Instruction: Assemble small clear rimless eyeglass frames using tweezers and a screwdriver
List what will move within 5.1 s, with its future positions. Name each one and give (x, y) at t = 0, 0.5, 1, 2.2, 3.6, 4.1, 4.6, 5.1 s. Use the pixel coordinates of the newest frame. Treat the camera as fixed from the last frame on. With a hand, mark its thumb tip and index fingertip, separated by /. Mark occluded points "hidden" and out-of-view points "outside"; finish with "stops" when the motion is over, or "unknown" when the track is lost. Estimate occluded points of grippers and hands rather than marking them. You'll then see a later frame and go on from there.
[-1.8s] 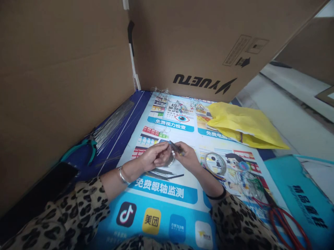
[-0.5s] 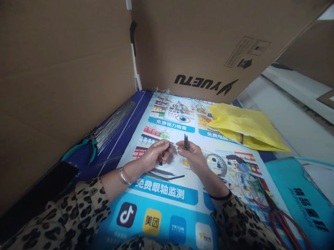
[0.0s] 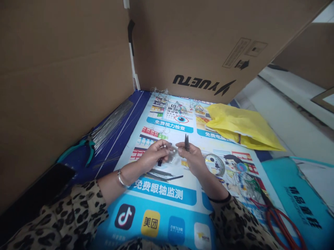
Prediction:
yellow-handled needle-nose pliers: (187, 147) (188, 149) (189, 159) (189, 158) (190, 158) (188, 159) (184, 160) (187, 159)
small silvery wire frame piece: (173, 151) (175, 157) (175, 168) (173, 167) (174, 167) (172, 166) stops
left hand: (171, 150)/(170, 148) (173, 154)/(172, 154) (173, 163)/(172, 164) (171, 163)/(171, 163) (172, 163)/(170, 163) (171, 160)/(169, 160) (171, 160)/(170, 161) (168, 161)/(168, 161)
right hand: (179, 150)/(178, 146) (179, 153)/(179, 150) (180, 162)/(180, 159) (179, 161)/(179, 157) (180, 162)/(179, 158) (177, 162)/(176, 158) (173, 163)/(175, 160) (176, 163)/(179, 159)

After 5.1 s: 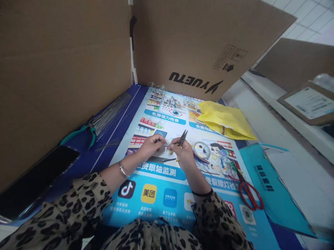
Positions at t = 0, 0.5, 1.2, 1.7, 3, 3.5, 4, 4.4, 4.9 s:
left hand: (164, 144)/(165, 144) (164, 144)/(165, 144) (164, 144)/(165, 144) (164, 144)/(165, 144) (170, 148)/(166, 145) (168, 145)/(164, 143) stops

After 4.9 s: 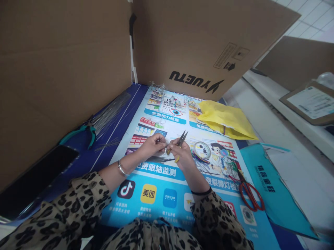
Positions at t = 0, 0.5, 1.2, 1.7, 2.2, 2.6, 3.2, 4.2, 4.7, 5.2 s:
right hand: (171, 146)/(175, 144) (172, 145)/(176, 144) (173, 145)/(176, 143) (173, 144)/(176, 142) (172, 145)/(174, 144) (173, 144)/(173, 143) (169, 146)/(167, 144) (172, 144)/(171, 143) (169, 145)/(168, 144) (172, 146)/(172, 145)

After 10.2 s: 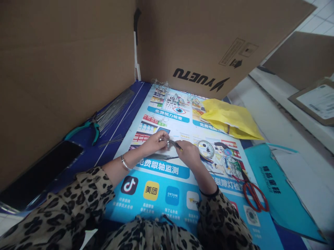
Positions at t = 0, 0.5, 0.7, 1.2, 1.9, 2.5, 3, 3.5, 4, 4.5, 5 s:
yellow-handled needle-nose pliers: (177, 144) (177, 144) (177, 144) (177, 144) (176, 146) (177, 145) (177, 143) (182, 141) (185, 141) stops
left hand: (168, 143)/(169, 140) (169, 143)/(168, 141) (168, 143)/(167, 141) (168, 142)/(168, 139) (166, 145)/(168, 140) (168, 138)/(166, 136) (170, 139)/(168, 136) (170, 139)/(168, 133) (170, 139)/(168, 136) (170, 139)/(168, 140) (172, 144)/(169, 144)

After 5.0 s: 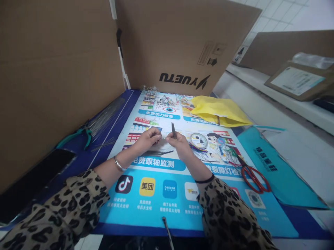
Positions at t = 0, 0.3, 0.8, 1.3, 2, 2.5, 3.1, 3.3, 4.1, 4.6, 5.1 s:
left hand: (162, 137)/(160, 138) (159, 132)/(160, 132) (162, 136)/(163, 136) (164, 137)/(162, 138) (159, 131)/(158, 134) (157, 134)/(156, 130) (161, 146)/(163, 134) (160, 146)/(166, 132) (162, 145)/(166, 135) stops
right hand: (167, 138)/(168, 138) (171, 135)/(172, 135) (170, 135)/(171, 136) (169, 135)/(172, 138) (177, 129)/(172, 132) (167, 138)/(170, 134) (232, 133)/(226, 126) outside unknown

